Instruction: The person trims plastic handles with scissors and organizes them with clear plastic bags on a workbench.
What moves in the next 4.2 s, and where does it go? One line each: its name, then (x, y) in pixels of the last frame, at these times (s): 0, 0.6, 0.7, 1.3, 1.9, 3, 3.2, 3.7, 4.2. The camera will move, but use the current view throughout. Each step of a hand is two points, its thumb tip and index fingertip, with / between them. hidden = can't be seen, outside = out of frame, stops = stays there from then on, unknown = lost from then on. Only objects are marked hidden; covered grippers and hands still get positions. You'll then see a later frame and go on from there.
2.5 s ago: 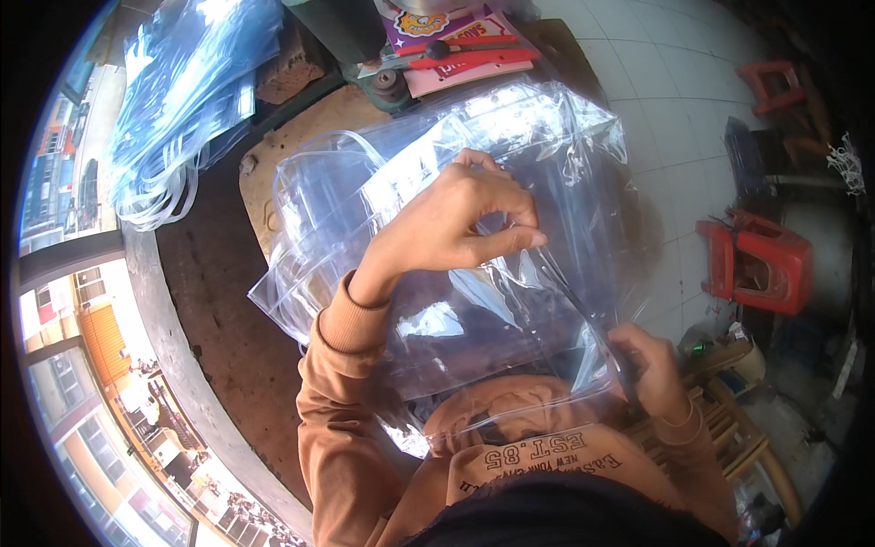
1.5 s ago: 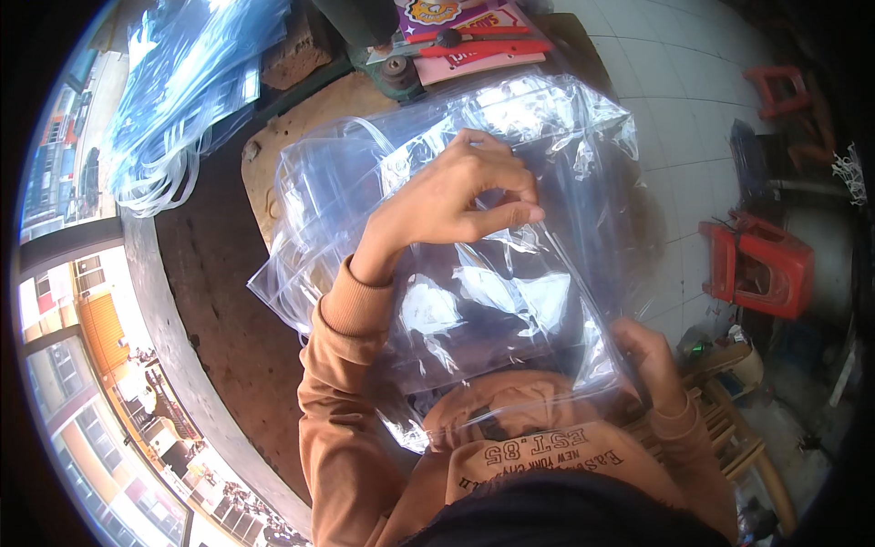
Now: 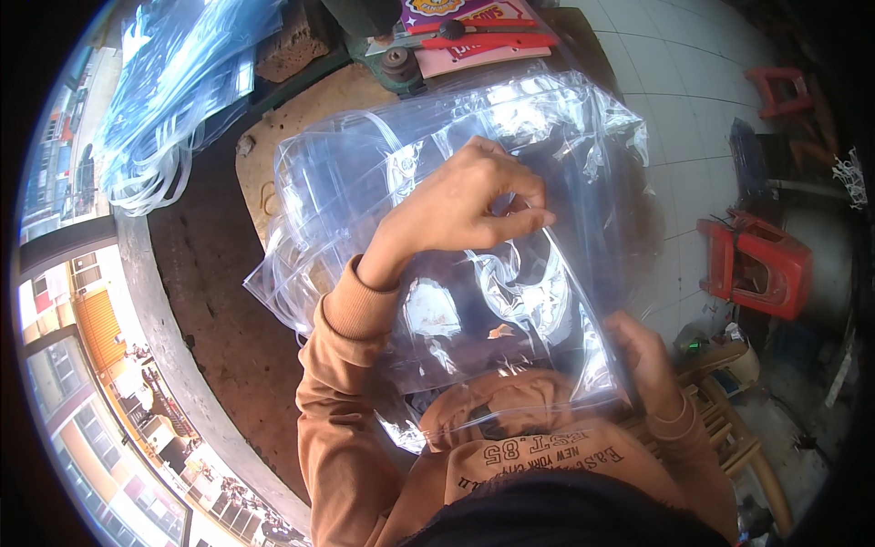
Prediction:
left hand: (543, 223)/(522, 219) (538, 220)/(520, 214) (539, 220)/(520, 214) (536, 221)/(526, 215) (539, 221)/(522, 212) (539, 242)/(541, 179) (543, 241)/(541, 175) (546, 238)/(536, 167) (539, 235)/(527, 164)
right hand: (597, 361)/(598, 333) (596, 363)/(598, 337) (596, 364)/(598, 337) (597, 365)/(595, 339) (596, 371)/(600, 333) (619, 402)/(600, 331) (613, 383)/(587, 318) (610, 382)/(585, 316) (597, 384)/(591, 315)

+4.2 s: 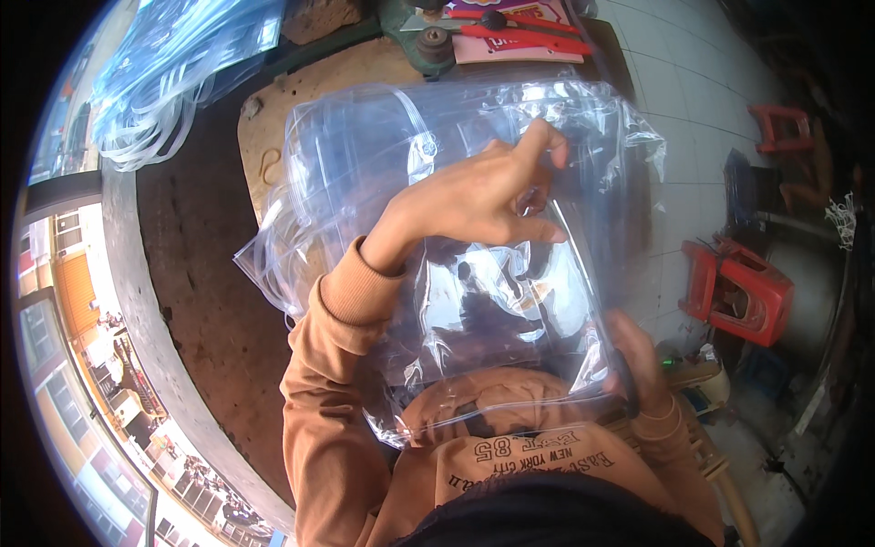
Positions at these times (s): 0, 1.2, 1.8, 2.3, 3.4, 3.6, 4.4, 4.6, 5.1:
black-handled scissors: (599, 309) (582, 237) stops
clear plastic bag with handles: (499, 290) (495, 266) (521, 281) (483, 270) (415, 287) (418, 292) (474, 252) stops
left hand: (551, 236)/(551, 165) (562, 287)/(576, 277) (516, 183)/(531, 172) unknown
right hand: (595, 388)/(589, 321) (576, 329)/(582, 319) (561, 336)/(569, 331) (564, 321)/(570, 313) (549, 356)/(536, 325) (538, 366)/(558, 320) (562, 358)/(561, 323) (561, 353)/(558, 321) (594, 332)/(605, 313)

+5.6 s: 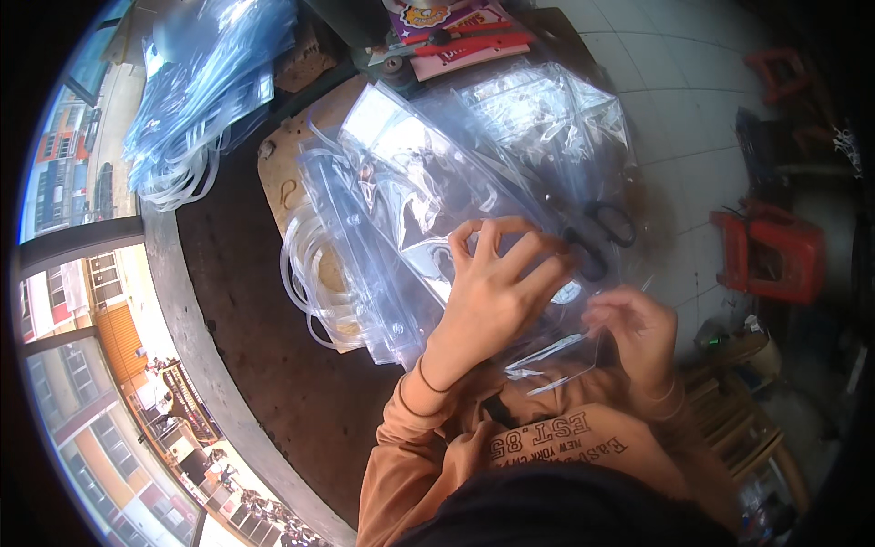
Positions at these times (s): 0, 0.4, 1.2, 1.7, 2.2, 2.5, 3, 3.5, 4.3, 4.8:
clear plastic bag with handles: (465, 232) (461, 233) (456, 233) (454, 229) (449, 240) (441, 241) (442, 243) (453, 226) (516, 178) (401, 267)
left hand: (555, 278)/(565, 264) (557, 276)/(558, 267) (483, 256)/(477, 247) (489, 278)/(476, 259) (416, 235)/(405, 225) (369, 219)/(363, 209) (396, 226)/(369, 217) (296, 205)/(264, 168) (360, 327)/(443, 255) (314, 361)/(283, 338)
right hand: (594, 308)/(591, 301) (602, 291)/(592, 294) (595, 295)/(588, 296) (596, 298)/(588, 299) (598, 301)/(591, 303) (595, 304)/(589, 306) (538, 292)/(548, 281) (551, 263)/(548, 264) (635, 214)/(600, 255) (582, 189)/(539, 197)

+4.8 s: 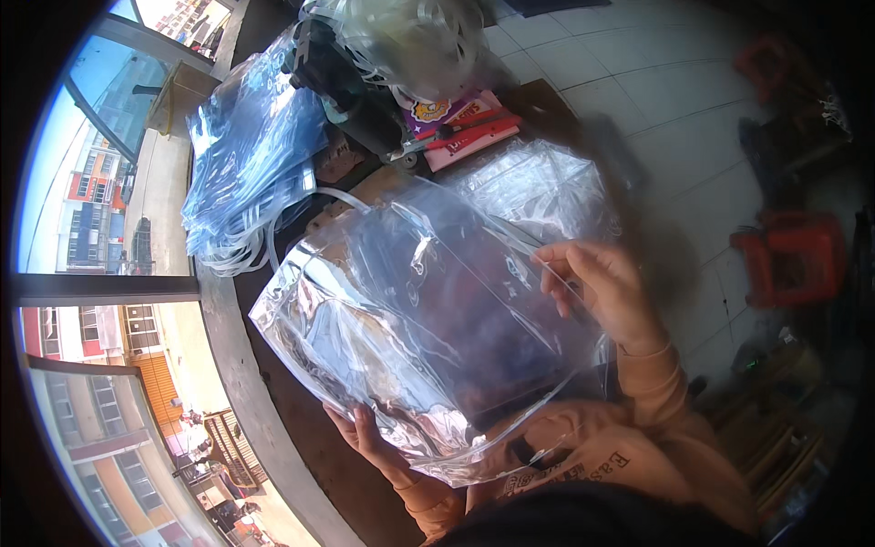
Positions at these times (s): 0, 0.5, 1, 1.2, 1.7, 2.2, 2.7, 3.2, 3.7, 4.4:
black-handled scissors: (554, 263) (554, 263) (554, 263) (554, 263) (555, 263) (567, 297) (578, 256) (593, 327) stops
clear plastic bag with handles: (431, 328) (431, 317) (443, 343) (361, 375) (251, 420) (441, 318) (440, 314) (439, 304) stops
left hand: (359, 408)/(331, 391) (344, 411)/(307, 400) (333, 353)/(336, 329) (250, 398)/(235, 385) (321, 496)/(310, 500) (511, 343)/(517, 360) (519, 341)/(516, 364) (535, 363)/(556, 324) (543, 363)/(563, 314) (544, 366)/(569, 313)
right hand: (566, 250)/(535, 262) (535, 295)/(523, 286) (528, 368)/(507, 373) (547, 317)/(554, 279) (581, 303)/(576, 261) (567, 343)/(564, 284) (559, 315)/(561, 267) (610, 391)/(601, 351) (610, 396)/(603, 360) (605, 396)/(601, 351)

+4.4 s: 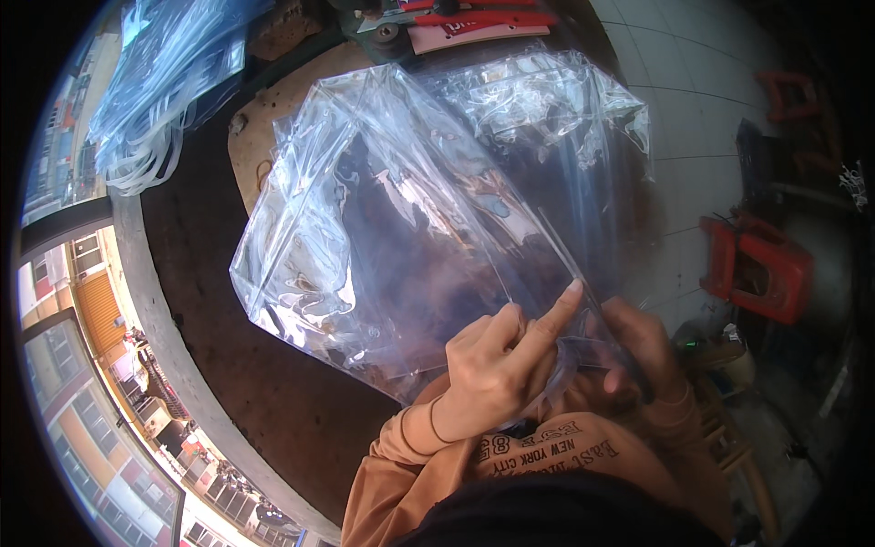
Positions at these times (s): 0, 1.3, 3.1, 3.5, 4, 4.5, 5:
black-handled scissors: (591, 301) (585, 286) (599, 282) (565, 303) (561, 326) (555, 302) (550, 297)
clear plastic bag with handles: (399, 239) (398, 236) (383, 256) (385, 254) (386, 255) (385, 253) (377, 250)
left hand: (523, 337)/(575, 285) (541, 340)/(567, 274) (501, 366)/(525, 304) (492, 366)/(514, 308) (496, 359)/(530, 301) (510, 355)/(541, 297) (508, 353)/(533, 288)
right hand: (593, 391)/(587, 326) (614, 386)/(585, 322) (616, 376)/(584, 308) (570, 392)/(560, 327) (564, 420)/(559, 351) (553, 412)/(558, 331) (546, 399)/(556, 324)

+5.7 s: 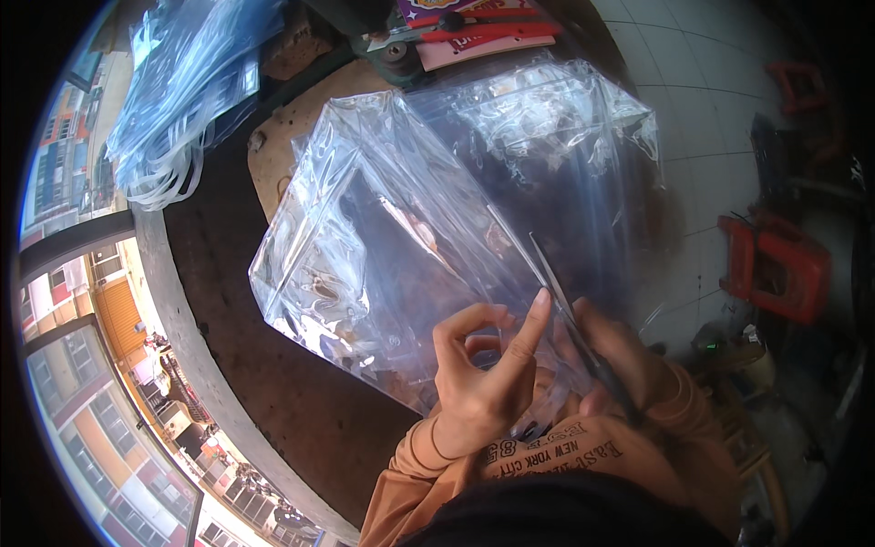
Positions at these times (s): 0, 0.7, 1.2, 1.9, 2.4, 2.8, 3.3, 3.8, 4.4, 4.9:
black-handled scissors: (565, 312) (562, 305) (549, 310) (553, 310) (558, 317) (553, 320) (555, 314) (676, 227) hidden hidden
clear plastic bag with handles: (396, 260) (393, 264) (384, 267) (388, 267) (389, 268) (384, 273) (385, 272) (390, 270) (376, 285) (371, 288)
left hand: (506, 341)/(542, 297) (517, 350)/(544, 296) (504, 356)/(524, 290) (500, 367)/(526, 292) (502, 370)/(530, 301) (497, 368)/(516, 295) (497, 362)/(520, 289) (483, 335)/(521, 270) (449, 304)/(420, 290) (446, 306)/(433, 294)
right hand: (561, 423)/(562, 336) (561, 421)/(557, 331) (561, 424)/(560, 343) (571, 432)/(555, 341) (570, 431)/(550, 344) (560, 435)/(551, 347) (552, 430)/(547, 340) (651, 293)/(669, 211) (645, 123)/(635, 93) (665, 146)/(671, 109)

